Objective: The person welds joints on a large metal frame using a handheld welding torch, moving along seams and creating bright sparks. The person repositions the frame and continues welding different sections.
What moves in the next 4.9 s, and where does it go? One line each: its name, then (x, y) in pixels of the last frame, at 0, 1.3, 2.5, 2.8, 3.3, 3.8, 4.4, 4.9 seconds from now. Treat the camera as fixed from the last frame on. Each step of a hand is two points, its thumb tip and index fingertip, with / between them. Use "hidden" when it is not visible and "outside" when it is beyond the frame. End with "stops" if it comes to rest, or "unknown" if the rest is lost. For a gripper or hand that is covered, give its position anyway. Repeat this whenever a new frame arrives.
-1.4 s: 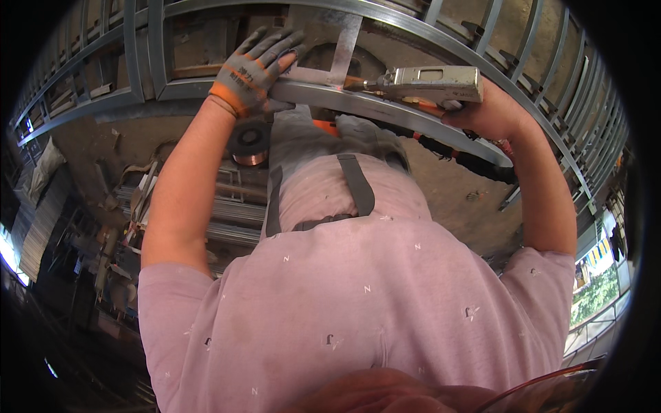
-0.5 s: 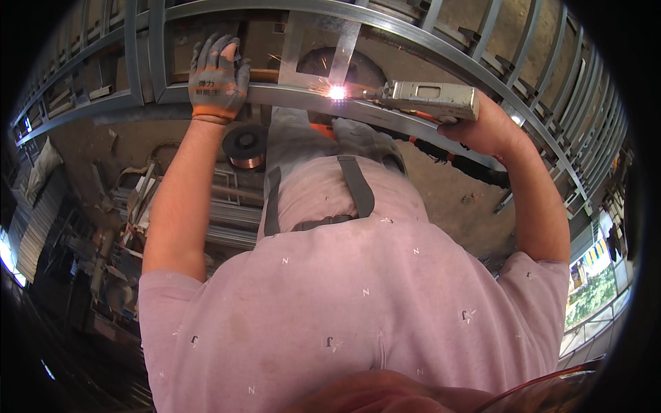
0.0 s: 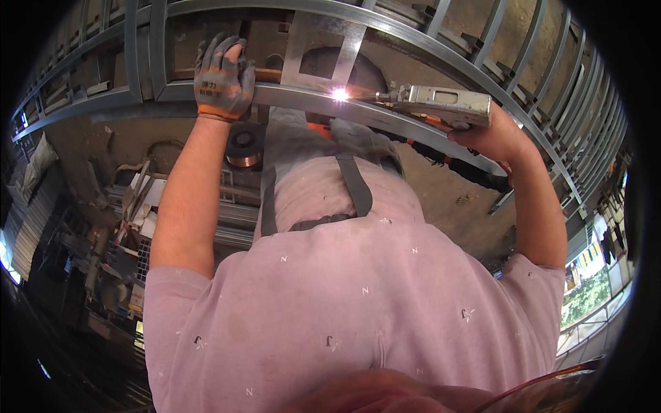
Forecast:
silver handheld welding torch: (436, 102) (440, 80) (372, 72) (370, 71) (372, 70) (377, 69) (382, 70) (423, 81)
right hand: (452, 138)/(444, 105) (448, 124)/(444, 88) (390, 107)/(376, 76) (389, 104)/(372, 76) (393, 109)/(376, 72) (395, 109)/(381, 71) (400, 109)/(387, 72) (440, 121)/(428, 84)

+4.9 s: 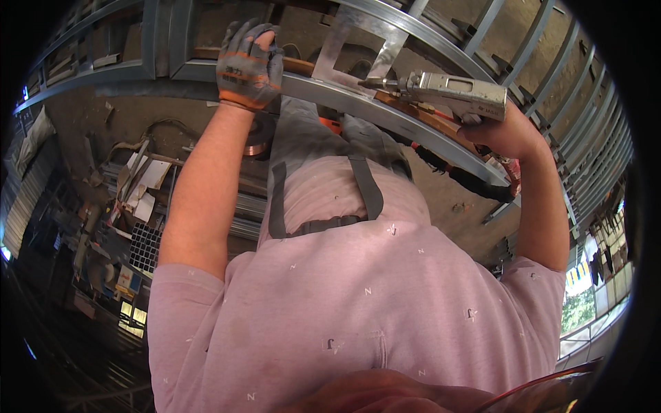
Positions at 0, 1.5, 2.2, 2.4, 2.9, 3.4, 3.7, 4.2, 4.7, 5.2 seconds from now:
silver handheld welding torch: (450, 94) (448, 105) (449, 107) (451, 108) (454, 108) (473, 152) (445, 126) (431, 103) stops
left hand: (274, 48)/(277, 30) (269, 51)/(273, 30) (267, 49)/(272, 30) (266, 48)/(271, 29) (266, 46)/(270, 27) (271, 47)/(272, 27) (275, 46)/(275, 28) (286, 42)/(287, 21) stops
right hand: (462, 136)/(453, 98) (463, 142)/(454, 108) (464, 145)/(456, 112) (464, 144)/(456, 111) (466, 146)/(462, 113) (471, 176)/(472, 156) (449, 154)/(457, 132) (435, 134)/(447, 113) (438, 130)/(447, 117) (442, 129)/(450, 115)

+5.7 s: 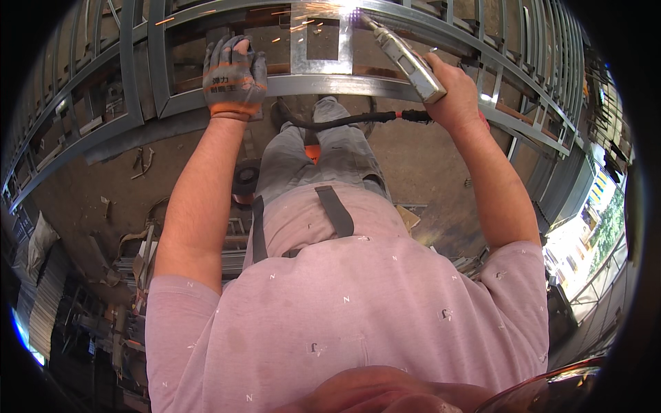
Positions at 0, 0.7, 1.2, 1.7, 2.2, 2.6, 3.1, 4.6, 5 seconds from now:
silver handheld welding torch: (407, 62) (416, 69) (365, 51) (359, 47) (361, 49) (365, 50) (373, 51) (513, 151) (529, 137)
left hand: (259, 56)/(251, 38) (259, 55)/(251, 38) (261, 54)/(252, 37) (264, 53)/(254, 39) (266, 53)/(257, 45) (267, 54)/(258, 46) (268, 56)/(259, 46) (258, 57)/(247, 42) (430, 116)/(443, 83)
right hand: (424, 81)/(425, 64) (429, 90)/(427, 70) (387, 71)/(382, 50) (383, 69)/(378, 46) (383, 69)/(380, 47) (389, 71)/(385, 48) (392, 69)/(390, 49) (506, 169)/(512, 160) (525, 151)/(530, 142)

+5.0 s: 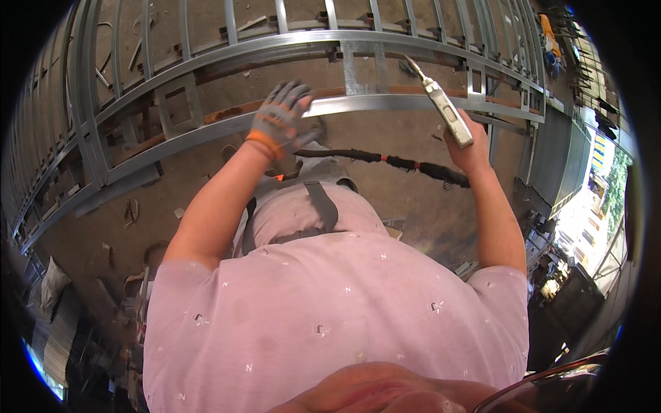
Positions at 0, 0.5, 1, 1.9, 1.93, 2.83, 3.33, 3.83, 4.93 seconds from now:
silver handheld welding torch: (446, 109) (420, 86) (415, 84) (417, 82) (417, 82) (424, 82) (413, 87) (391, 78) (391, 79)
left hand: (312, 130)/(311, 92) (348, 113)/(346, 73) (341, 113)/(342, 73) (337, 113)/(345, 72) (337, 114)/(345, 72) (333, 112)/(344, 72) (342, 114)/(339, 78) stops
right hand: (446, 128)/(449, 114) (431, 101)/(430, 88) (427, 99)/(430, 86) (430, 95)/(433, 81) (431, 95)/(433, 81) (436, 94)/(437, 83) (427, 101)/(425, 85) (408, 89)/(405, 76) (409, 89)/(406, 76)

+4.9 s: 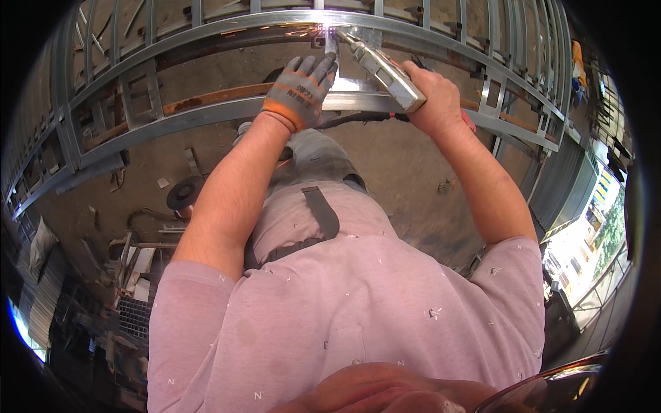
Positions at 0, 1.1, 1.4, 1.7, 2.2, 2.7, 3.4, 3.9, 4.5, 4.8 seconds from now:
silver handheld welding torch: (385, 75) (398, 87) (426, 98) (425, 85) (394, 72) (393, 71) (393, 72) (396, 72) (399, 71) (407, 72)
left hand: (323, 106)/(327, 69) (325, 102)/(336, 78) (331, 107)/(326, 75) (259, 78)/(246, 65) (241, 75)/(229, 66) stops
right hand: (406, 90)/(405, 74) (415, 98)/(418, 83) (438, 113)/(434, 95) (435, 116)/(431, 92) (419, 101)/(399, 82) (420, 99)/(398, 81) (421, 101)/(398, 82) (424, 102)/(400, 81) (425, 100)/(403, 80) (433, 100)/(411, 80)

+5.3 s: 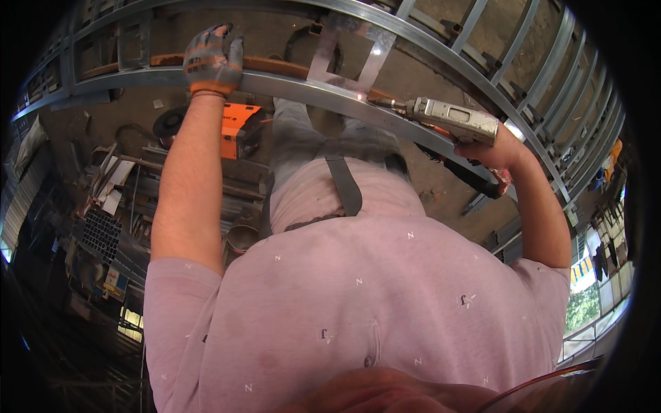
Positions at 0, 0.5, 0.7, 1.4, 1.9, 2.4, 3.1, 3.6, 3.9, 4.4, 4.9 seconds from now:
silver handheld welding torch: (449, 118) (443, 113) (442, 111) (441, 111) (441, 113) (444, 113) (438, 94) (405, 85) stops
right hand: (460, 153)/(448, 123) (456, 150)/(446, 119) (455, 148)/(444, 116) (455, 148)/(445, 116) (455, 148)/(445, 115) (456, 148)/(447, 116) (449, 135)/(440, 107) (420, 127)/(405, 94) stops

